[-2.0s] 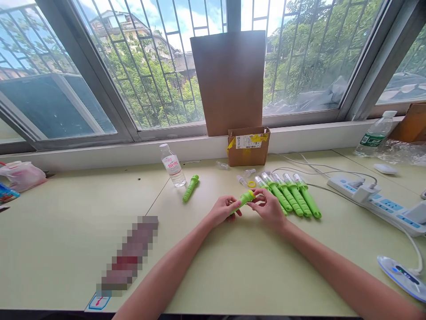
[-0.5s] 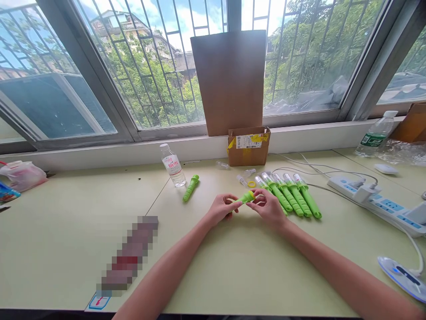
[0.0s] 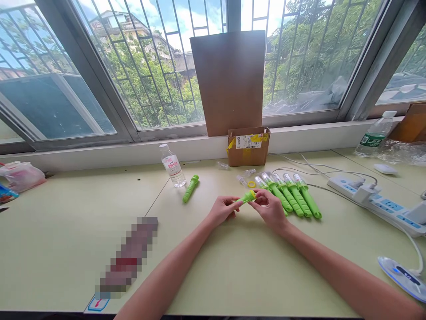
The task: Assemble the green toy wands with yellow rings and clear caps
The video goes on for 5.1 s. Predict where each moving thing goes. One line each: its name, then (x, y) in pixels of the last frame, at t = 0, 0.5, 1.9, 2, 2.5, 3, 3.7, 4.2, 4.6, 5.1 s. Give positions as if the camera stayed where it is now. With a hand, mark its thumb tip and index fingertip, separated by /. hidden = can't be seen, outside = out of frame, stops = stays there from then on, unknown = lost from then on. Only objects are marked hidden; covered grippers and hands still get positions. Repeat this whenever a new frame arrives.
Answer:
green toy wand with yellow ring: (242, 201) (241, 201) (242, 199) (242, 199) (240, 200) (242, 195) stops
left hand: (243, 202)/(243, 202) (245, 207)/(239, 206) (244, 205)/(243, 204) (244, 204)/(242, 205) (229, 190)/(232, 194) (225, 198)/(225, 191) (223, 217)/(228, 206) (226, 215)/(232, 202) (227, 220)/(232, 190) (227, 220)/(229, 188)
right hand: (250, 202)/(256, 200) (250, 201)/(258, 199) (251, 201)/(257, 197) (251, 201)/(257, 197) (250, 201)/(257, 196) (255, 196)/(261, 193) stops

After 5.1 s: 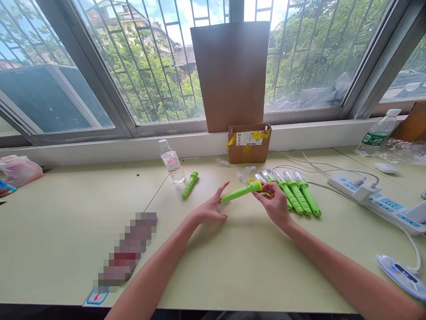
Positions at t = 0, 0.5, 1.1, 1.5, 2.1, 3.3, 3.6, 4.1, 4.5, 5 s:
left hand: (226, 217)/(229, 185) (230, 217)/(226, 180) (231, 216)/(224, 179) (226, 210)/(226, 194) (228, 214)/(217, 190) (230, 204)/(214, 179) (232, 203)/(219, 181) (232, 201)/(233, 197) (232, 203)/(231, 200) (231, 205)/(232, 204)

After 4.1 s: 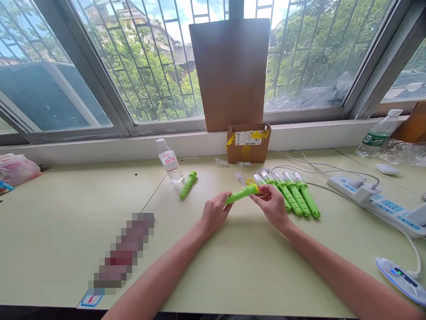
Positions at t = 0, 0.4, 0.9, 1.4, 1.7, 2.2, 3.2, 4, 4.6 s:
left hand: (231, 202)/(232, 197) (230, 203)/(230, 201) (229, 206)/(230, 204) (229, 205)/(230, 200) (212, 194)/(211, 183) (214, 191)/(205, 173) (230, 205)/(234, 197) (233, 207)/(234, 198) (236, 204)/(235, 201)

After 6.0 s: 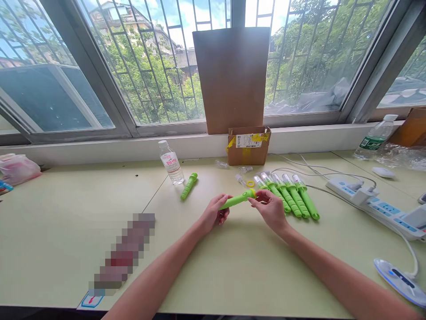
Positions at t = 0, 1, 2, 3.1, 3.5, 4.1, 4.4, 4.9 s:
left hand: (227, 196)/(233, 201) (232, 203)/(228, 203) (229, 197)/(227, 205) (234, 205)/(223, 210) (236, 205)/(225, 210) (236, 205)/(225, 210) (235, 202)/(226, 209) (232, 198)/(226, 209)

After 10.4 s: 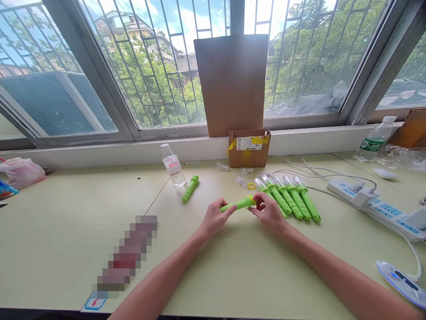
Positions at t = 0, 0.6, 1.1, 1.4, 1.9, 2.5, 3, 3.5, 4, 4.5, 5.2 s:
left hand: (236, 206)/(227, 212) (236, 204)/(229, 213) (234, 212)/(231, 211) (238, 213)/(230, 214) (238, 208)/(229, 219) (235, 204)/(235, 218) (239, 211)/(231, 216) (236, 205)/(234, 218) (241, 212)/(232, 213) stops

